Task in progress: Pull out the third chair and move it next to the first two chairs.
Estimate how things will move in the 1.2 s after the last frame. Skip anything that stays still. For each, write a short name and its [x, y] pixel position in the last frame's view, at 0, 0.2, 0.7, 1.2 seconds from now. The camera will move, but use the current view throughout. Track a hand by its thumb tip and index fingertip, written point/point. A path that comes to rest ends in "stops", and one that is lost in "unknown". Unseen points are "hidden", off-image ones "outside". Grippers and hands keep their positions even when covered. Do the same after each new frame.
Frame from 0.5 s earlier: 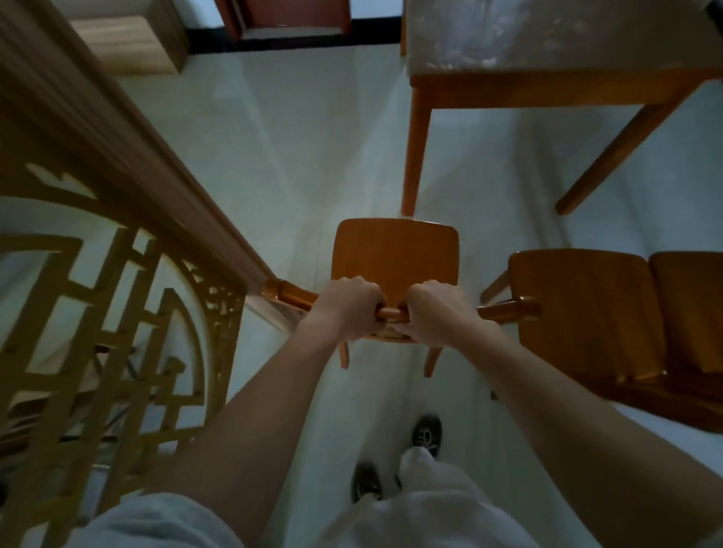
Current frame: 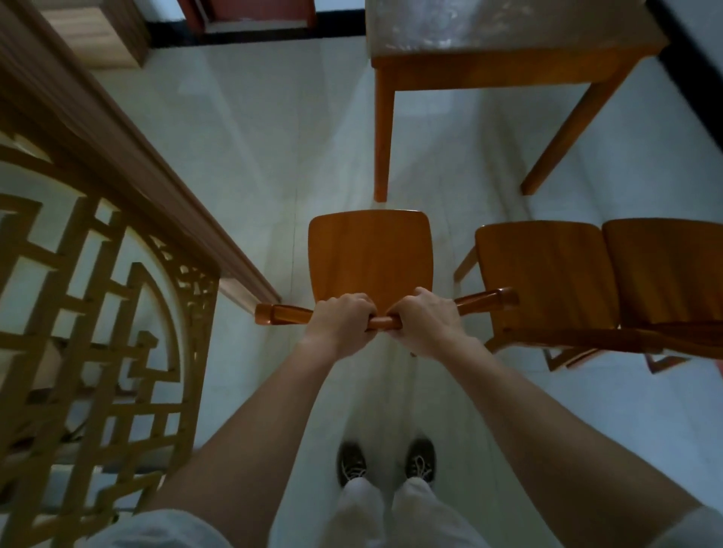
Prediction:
brown wooden chair: [373, 277] [378, 276] [397, 288] [435, 306]
left hand: [382, 320]/[376, 321] [370, 328]/[387, 298] [378, 338]/[403, 323] [441, 354]/[462, 343]
right hand: [379, 321]/[388, 324] [397, 327]/[394, 296] [432, 335]/[429, 336] [492, 355]/[484, 353]

